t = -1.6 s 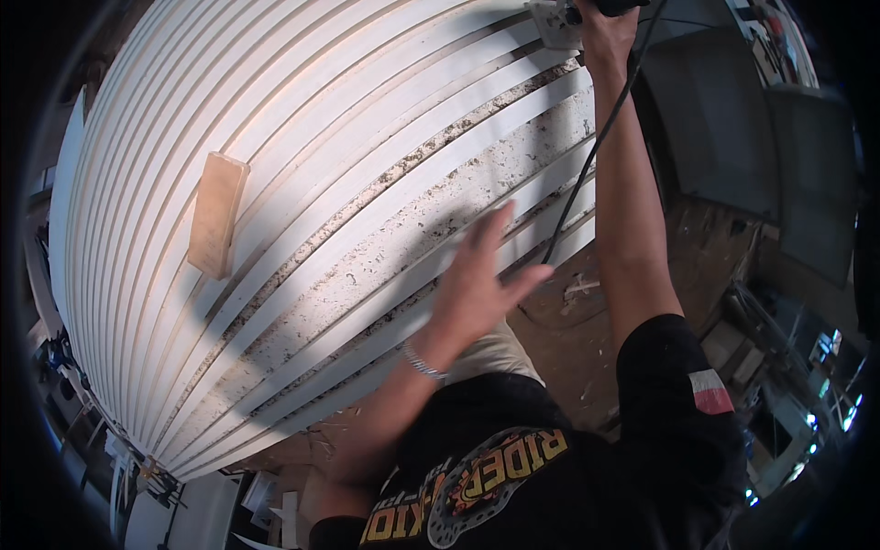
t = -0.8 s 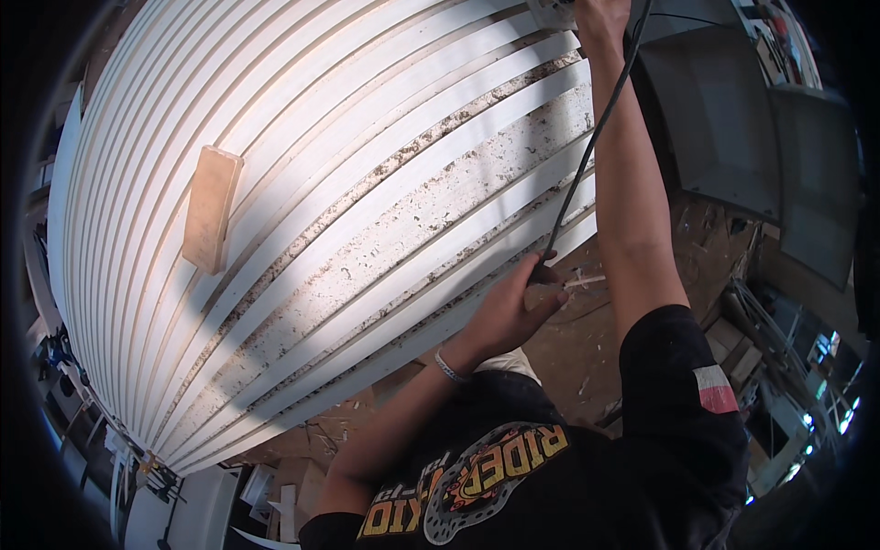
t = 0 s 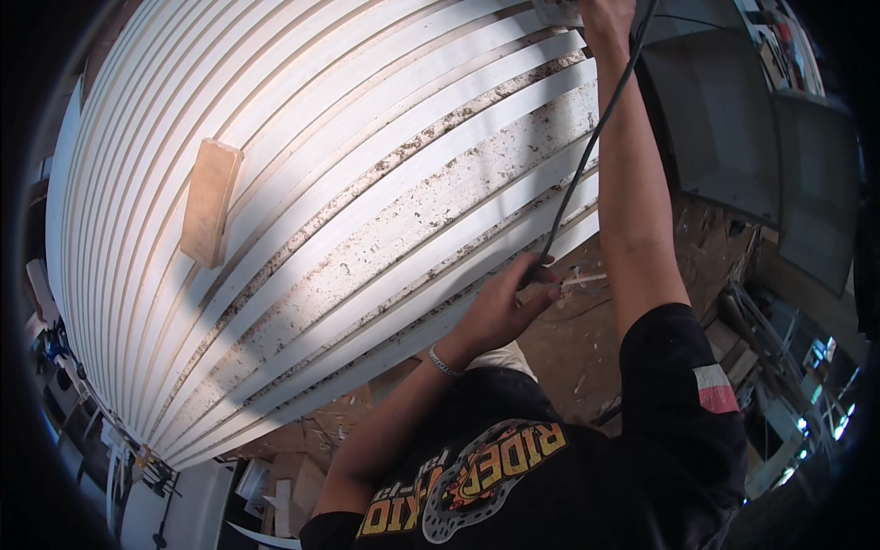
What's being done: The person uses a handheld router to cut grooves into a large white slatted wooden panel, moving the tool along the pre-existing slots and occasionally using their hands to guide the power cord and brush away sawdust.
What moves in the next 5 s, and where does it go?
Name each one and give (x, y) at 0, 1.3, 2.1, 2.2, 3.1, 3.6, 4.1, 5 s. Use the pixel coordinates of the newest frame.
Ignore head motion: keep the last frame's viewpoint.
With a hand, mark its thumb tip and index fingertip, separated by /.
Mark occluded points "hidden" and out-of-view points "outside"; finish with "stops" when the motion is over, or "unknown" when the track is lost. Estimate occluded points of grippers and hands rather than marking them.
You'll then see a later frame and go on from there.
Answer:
green handheld router: (567, 10) outside outside outside (202, 160) (143, 267) (124, 333) (119, 392)
black power cord: (593, 144) (565, 125) (560, 138) (540, 148) (292, 289) (227, 413) (218, 477) (183, 476)
wooden block: (210, 202) (257, 270) (298, 332) (298, 332) (298, 332) (298, 332) hidden hidden
left hand: (556, 293)/(549, 260) (281, 293)/(225, 277) (532, 325)/(532, 282) (519, 356)/(519, 322) (370, 422)/(372, 416) (315, 483)/(322, 477) (282, 515)/(285, 508) (227, 489)/(231, 485)
right hand: outside outside (415, 20)/(424, 2) (394, 37)/(403, 13) (214, 199)/(207, 174) (160, 289)/(152, 268) (138, 342)/(130, 330) (132, 400)/(126, 390)

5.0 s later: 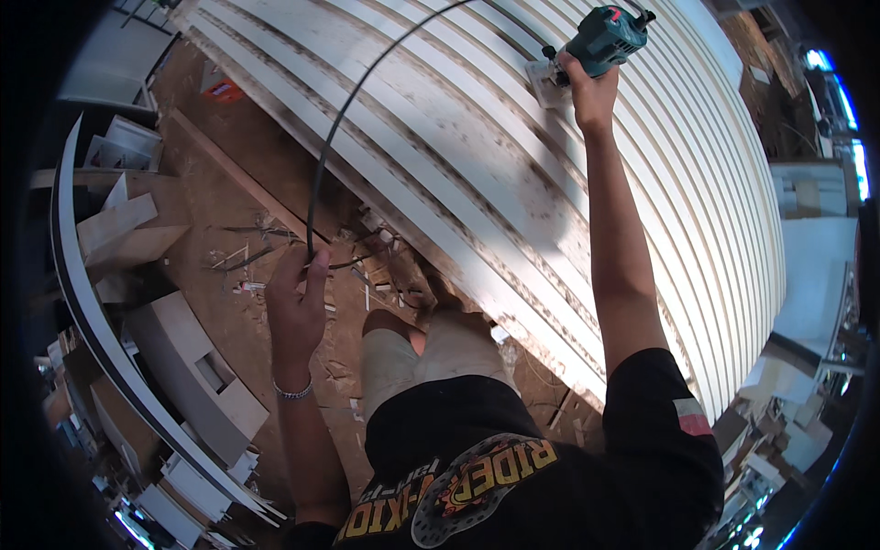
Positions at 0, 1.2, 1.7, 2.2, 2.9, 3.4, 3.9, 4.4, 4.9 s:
green handheld router: (597, 44) outside outside outside outside outside outside stops
black power cord: (349, 99) outside outside outside stops
left hand: (323, 255)/(327, 256) (169, 69)/(175, 74) (159, 32)/(164, 35) (168, 24)/(171, 26) stops
right hand: (564, 54)/(576, 49) outside outside outside outside outside outside outside outside

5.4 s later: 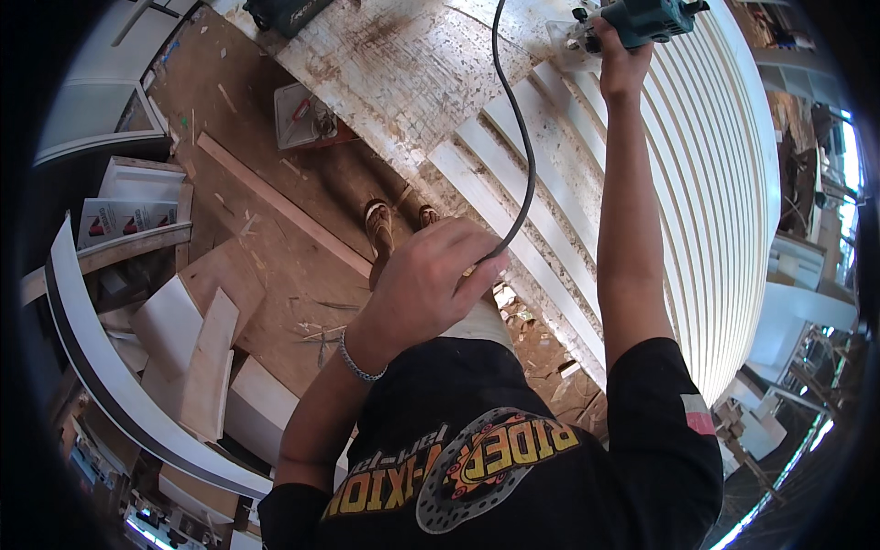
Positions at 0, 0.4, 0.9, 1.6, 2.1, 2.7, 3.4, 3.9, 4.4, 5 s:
green handheld router: (635, 22) (630, 21) (634, 23) (651, 42) (670, 93) (695, 180) (703, 239) (703, 251) stops
black power cord: (523, 126) (527, 130) (527, 129) (530, 126) (559, 89) (631, 130) (597, 230) (600, 258) (603, 269) (621, 277)
left hand: (500, 262)/(493, 252) (503, 263)/(495, 255) (498, 265)/(492, 256) (498, 268)/(492, 261) (493, 267)/(490, 258) (521, 257)/(514, 246) (562, 47)/(578, 36) (567, 54)/(582, 48) (566, 57)/(594, 35) (547, 40)/(574, 19)
right hand: (602, 21)/(606, 16) (599, 16)/(605, 11) (603, 19)/(611, 14) (610, 38)/(633, 35) (634, 83)/(653, 81) (668, 162)/(687, 165) (684, 215)/(698, 224) (690, 228)/(704, 242) stops

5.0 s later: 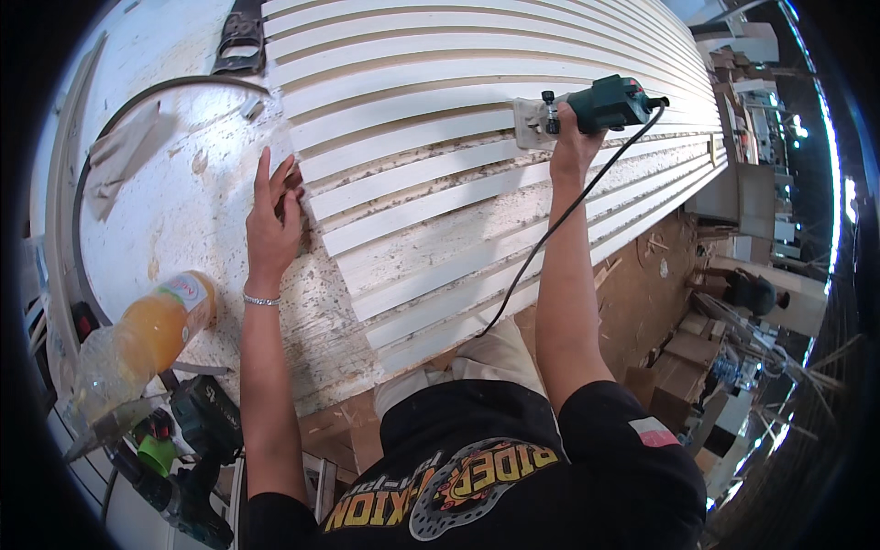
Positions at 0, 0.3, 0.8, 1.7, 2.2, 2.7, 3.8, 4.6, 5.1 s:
green handheld router: (597, 109) (608, 110) (630, 109) (654, 109) (673, 108) (684, 112) (705, 114) (716, 118) (720, 120)
black power cord: (561, 220) (568, 217) (588, 211) (610, 187) (631, 168) (649, 171) (680, 152) (696, 150) (704, 153)
left hand: (289, 191)/(269, 148) (284, 195)/(269, 149) (337, 158)/(332, 138) (496, 129)/(494, 110) (513, 119)/(517, 103) (494, 111)/(491, 97) (644, 102)/(640, 81) (642, 98)/(638, 82) (630, 94)/(622, 79)
right hand: (561, 105)/(588, 96) (573, 104)/(597, 99) (601, 102)/(623, 103) (640, 102)/(652, 108) (662, 103)/(669, 110) (677, 108)/(682, 114) (698, 111)/(702, 116) (711, 115)/(713, 119) (714, 118)/(717, 121)

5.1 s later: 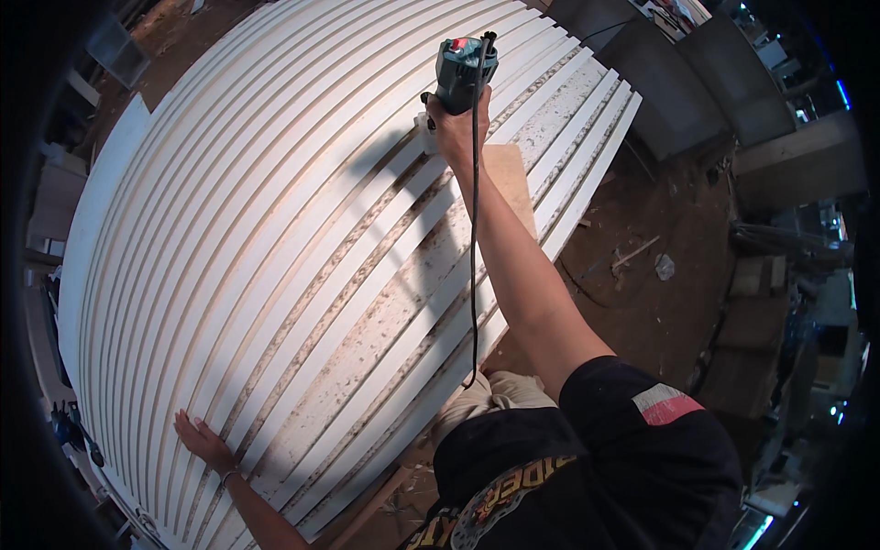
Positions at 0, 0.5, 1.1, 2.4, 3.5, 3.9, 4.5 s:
green handheld router: (461, 77) (512, 44) (550, 19) (575, 2) (561, 5) (557, 7) (551, 10)
black power cord: (474, 220) (521, 171) (564, 117) (612, 81) (603, 78) stops
left hand: (194, 420)/(180, 413) (198, 391)/(180, 391) (343, 141)/(312, 127) (349, 134)/(320, 128) stops
right hand: (431, 99)/(460, 86) (485, 58)/(508, 53) (530, 28)/(548, 26) (564, 7)/(575, 3) outside outside outside

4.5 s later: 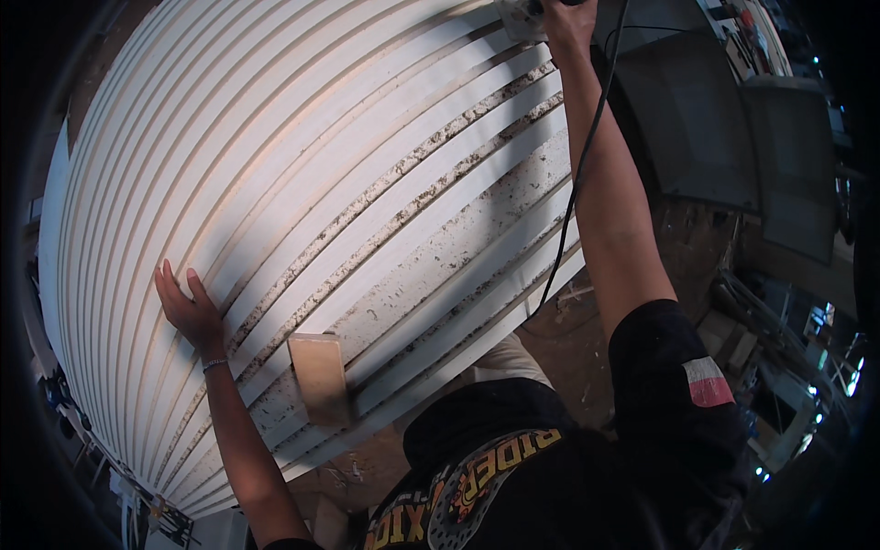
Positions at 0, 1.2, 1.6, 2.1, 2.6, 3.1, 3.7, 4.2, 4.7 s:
green handheld router: (539, 11) (466, 7) (287, 97) (142, 301) (121, 389) (122, 431) (124, 455) (124, 462) (126, 473)
black power cord: (583, 154) (544, 157) (444, 184) (260, 317) (203, 389) (178, 428) (161, 461) (160, 470) (153, 478)
left hand: (187, 271)/(165, 261) (189, 266)/(165, 258) (199, 274)/(170, 267) (253, 466)/(233, 470) (252, 473)/(233, 476) (259, 471)/(238, 468) (225, 509)/(214, 508) (201, 501)/(190, 500) (202, 505)/(192, 498)
right hand: outside (424, 34)/(431, 23) (274, 150)/(274, 129) (161, 326)/(154, 306) (139, 398)/(131, 390) (135, 438)/(129, 430) (136, 460)/(131, 452) (134, 466)/(129, 459) (134, 477)/(130, 471)

